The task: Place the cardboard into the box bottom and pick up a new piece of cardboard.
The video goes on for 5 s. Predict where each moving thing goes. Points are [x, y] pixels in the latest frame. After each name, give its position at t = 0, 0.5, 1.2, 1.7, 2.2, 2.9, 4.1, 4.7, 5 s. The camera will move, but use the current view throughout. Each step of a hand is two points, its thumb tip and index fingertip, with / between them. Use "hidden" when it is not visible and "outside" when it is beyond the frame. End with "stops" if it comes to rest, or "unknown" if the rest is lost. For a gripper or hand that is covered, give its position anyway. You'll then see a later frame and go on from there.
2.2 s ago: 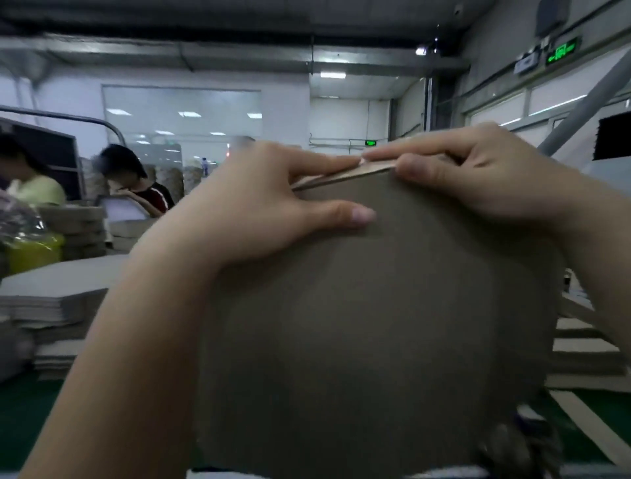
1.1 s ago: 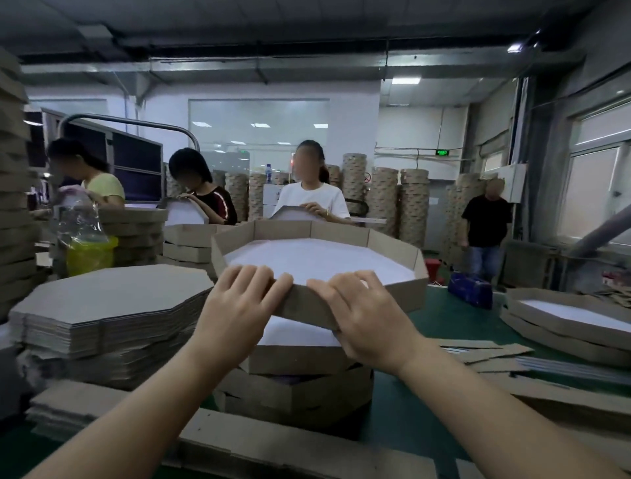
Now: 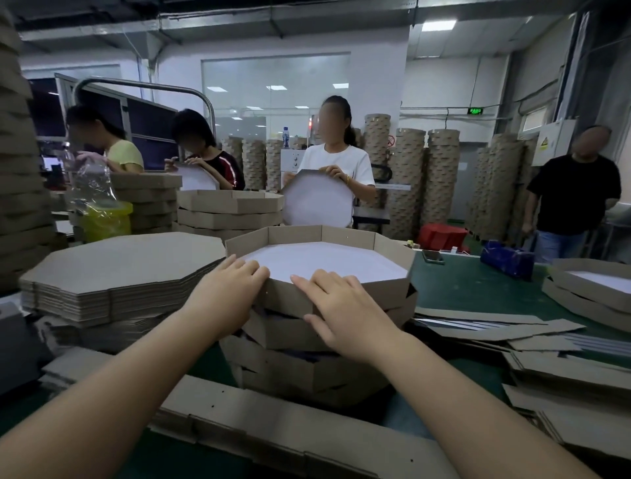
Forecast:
flat octagonal cardboard sheet: [126, 259] [126, 259] [130, 264] [100, 230] [279, 348] outside hidden outside hidden
long creased cardboard strip: [246, 410] [246, 410] [246, 410] [246, 410] [246, 410] [246, 410] [246, 410] [246, 410] [229, 408]
left hand: [248, 291]/[270, 269] [183, 275]/[179, 253] [146, 304]/[154, 282] [79, 263]/[94, 235] outside outside outside [328, 456]/[351, 409] [326, 445]/[350, 415]
right hand: [304, 311]/[293, 268] [304, 313]/[292, 269] [303, 312]/[293, 270] [277, 312]/[294, 254] [454, 382]/[441, 306] outside outside outside outside

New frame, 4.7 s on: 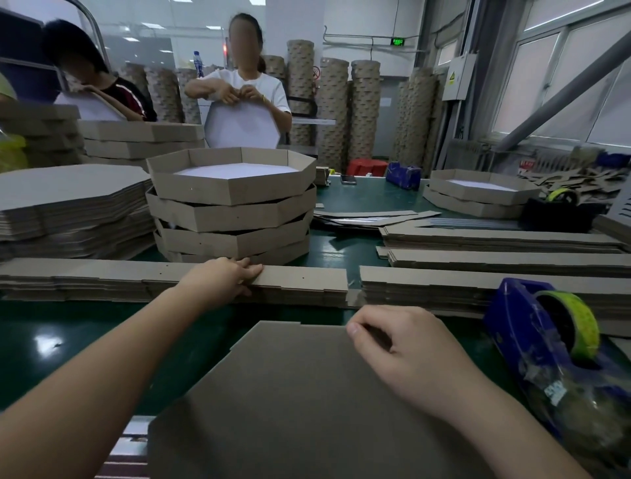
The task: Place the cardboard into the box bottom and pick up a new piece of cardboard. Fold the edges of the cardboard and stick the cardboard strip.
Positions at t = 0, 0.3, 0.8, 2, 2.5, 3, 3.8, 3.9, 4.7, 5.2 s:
flat octagonal cardboard sheet: [315, 415] [316, 416] [307, 404] [332, 404] [332, 404] [332, 404] [332, 404] [332, 404] [332, 404] [378, 464]
long creased cardboard strip: [173, 272] [171, 267] [179, 268] [300, 224] [327, 191] hidden hidden outside [504, 313] [456, 369]
left hand: [250, 287]/[265, 261] [246, 275]/[262, 261] [261, 273]/[257, 269] [280, 251]/[304, 206] [216, 241]/[223, 217] [301, 197]/[298, 160] [419, 309]/[446, 260] [391, 301]/[418, 263] [377, 305]/[369, 236] [366, 386]/[333, 308]
right hand: [347, 323]/[347, 339] [344, 323]/[346, 340] [344, 324]/[351, 344] [319, 236]/[327, 205] [446, 239]/[438, 209] [616, 324]/[589, 266] [589, 398]/[518, 311] [595, 397]/[526, 314] [476, 329]/[449, 283] [451, 364]/[418, 318]

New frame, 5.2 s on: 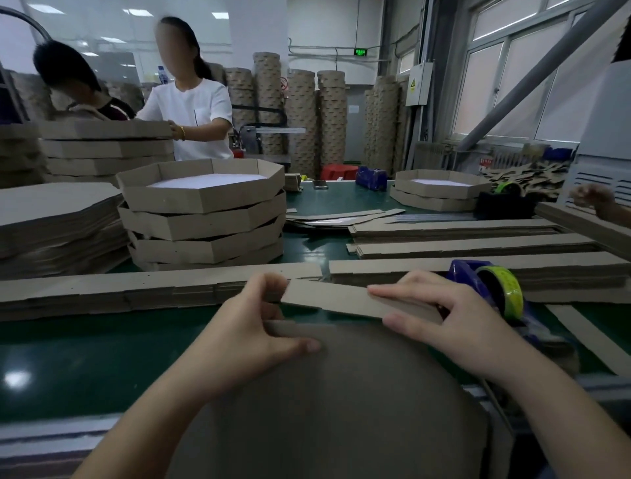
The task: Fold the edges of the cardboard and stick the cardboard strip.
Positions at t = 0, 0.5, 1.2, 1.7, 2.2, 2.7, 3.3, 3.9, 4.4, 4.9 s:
flat octagonal cardboard sheet: [335, 410] outside outside outside outside outside outside outside outside outside
long creased cardboard strip: [360, 301] [349, 327] [348, 337] [363, 340] [371, 347] [392, 349] [418, 360] [412, 354] [408, 353] [405, 354]
piece of clear tape: hidden hidden hidden hidden hidden hidden hidden [569, 361] [516, 352] [374, 383]
left hand: [325, 350]/[296, 291] [335, 377]/[298, 255] [336, 388]/[319, 290] [317, 346]/[334, 327] [336, 371]/[360, 338] [358, 373]/[388, 337] [375, 381]/[402, 344] [369, 375]/[394, 339] [371, 375]/[369, 358] [360, 375]/[372, 358]
right hand: [387, 321]/[364, 290] [389, 350]/[360, 310] [381, 378]/[346, 320] [376, 378]/[341, 320] [383, 374]/[351, 319] [382, 376]/[354, 317] [555, 313]/[545, 335] [581, 347]/[600, 362] [518, 348]/[525, 361] [381, 376]/[364, 391]

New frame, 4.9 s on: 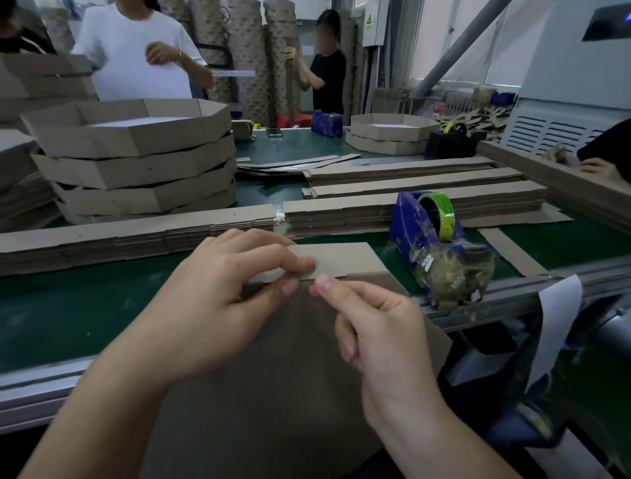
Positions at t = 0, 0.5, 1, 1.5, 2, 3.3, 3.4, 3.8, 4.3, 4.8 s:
flat octagonal cardboard sheet: [286, 385] [284, 382] [288, 386] [289, 385] [294, 386] [309, 369] [314, 372] [315, 372] [316, 361] [327, 354]
long creased cardboard strip: [343, 260] [344, 259] [342, 261] [337, 259] [335, 265] [310, 280] [320, 278] [350, 281] [358, 272] [365, 269]
left hand: [301, 278]/[316, 269] [299, 280]/[318, 257] [333, 265]/[314, 272] [331, 276]/[309, 267] [311, 328]/[329, 260] [247, 311]/[275, 271] [289, 302]/[324, 282] [326, 302]/[349, 280] [320, 294]/[343, 271] [329, 290]/[351, 268]
right hand: [320, 277]/[307, 296] [318, 275]/[306, 308] [311, 295]/[300, 315] [309, 307]/[305, 349] [356, 246]/[342, 263] [348, 287]/[330, 254] [345, 288]/[323, 255] [374, 263]/[344, 263] [489, 221]/[481, 229] [462, 235]/[463, 242]

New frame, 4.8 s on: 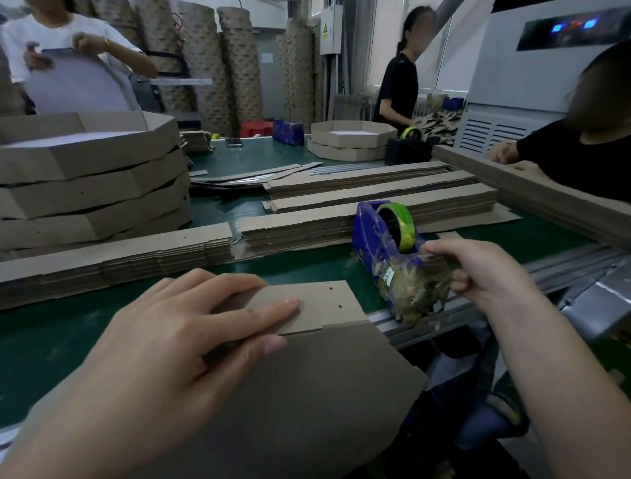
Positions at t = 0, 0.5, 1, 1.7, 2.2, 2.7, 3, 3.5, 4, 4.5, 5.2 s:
flat octagonal cardboard sheet: [276, 410] [283, 406] [287, 408] [288, 409] [291, 426] [276, 443] [285, 458] outside outside outside [307, 440]
long creased cardboard strip: [315, 304] [322, 305] [323, 303] [326, 305] [334, 305] [327, 311] [333, 318] [334, 323] [328, 317] [323, 323] [332, 312]
piece of clear tape: hidden hidden [441, 280] [416, 281] [313, 336] [305, 347] [310, 347] [304, 354] hidden hidden hidden
left hand: [275, 334]/[301, 302] [278, 337]/[306, 303] [282, 331]/[305, 298] [291, 341]/[299, 313] [290, 340]/[304, 317] [282, 355]/[304, 329] [300, 345]/[319, 331] [329, 343]/[303, 326] [314, 347]/[300, 320] [363, 387]/[331, 314] [259, 387]/[276, 293]
right hand: [421, 246]/[422, 253] [434, 236]/[431, 238] [448, 276]/[446, 294] [415, 277]/[415, 287] [306, 334]/[306, 355] [298, 338]/[293, 377] [308, 342]/[299, 391] [323, 358]/[291, 373] [350, 340]/[345, 392] [348, 305]/[335, 315] [388, 298]/[364, 280]

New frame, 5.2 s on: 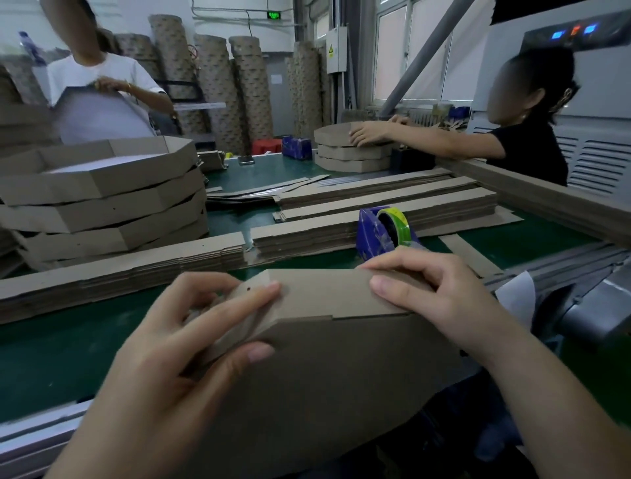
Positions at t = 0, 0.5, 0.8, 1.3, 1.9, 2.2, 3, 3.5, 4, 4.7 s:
flat octagonal cardboard sheet: [306, 395] [288, 408] [285, 401] [283, 400] [287, 397] [287, 398] [280, 403] [274, 411] stops
long creased cardboard strip: [325, 293] [312, 302] [335, 300] [339, 298] [342, 298] [345, 296] [340, 293] [336, 293] [334, 292] [328, 293]
piece of clear tape: hidden hidden hidden hidden [434, 274] [431, 264] [324, 320] [317, 324] [318, 336] hidden
left hand: [265, 348]/[278, 275] [303, 332]/[322, 304] [311, 323]/[324, 308] [306, 323]/[319, 306] [310, 322]/[321, 307] [313, 319]/[321, 308] [307, 324]/[310, 311] [315, 308]/[324, 317] [329, 312]/[314, 323] [311, 350]/[301, 298]
right hand: [374, 282]/[356, 270] [321, 294]/[309, 282] [354, 261]/[334, 264] [422, 241]/[421, 255] [443, 272]/[442, 284] [437, 260]/[442, 274] [335, 323]/[317, 343] [326, 331]/[307, 352] [307, 359]/[316, 397] [375, 290]/[353, 285]

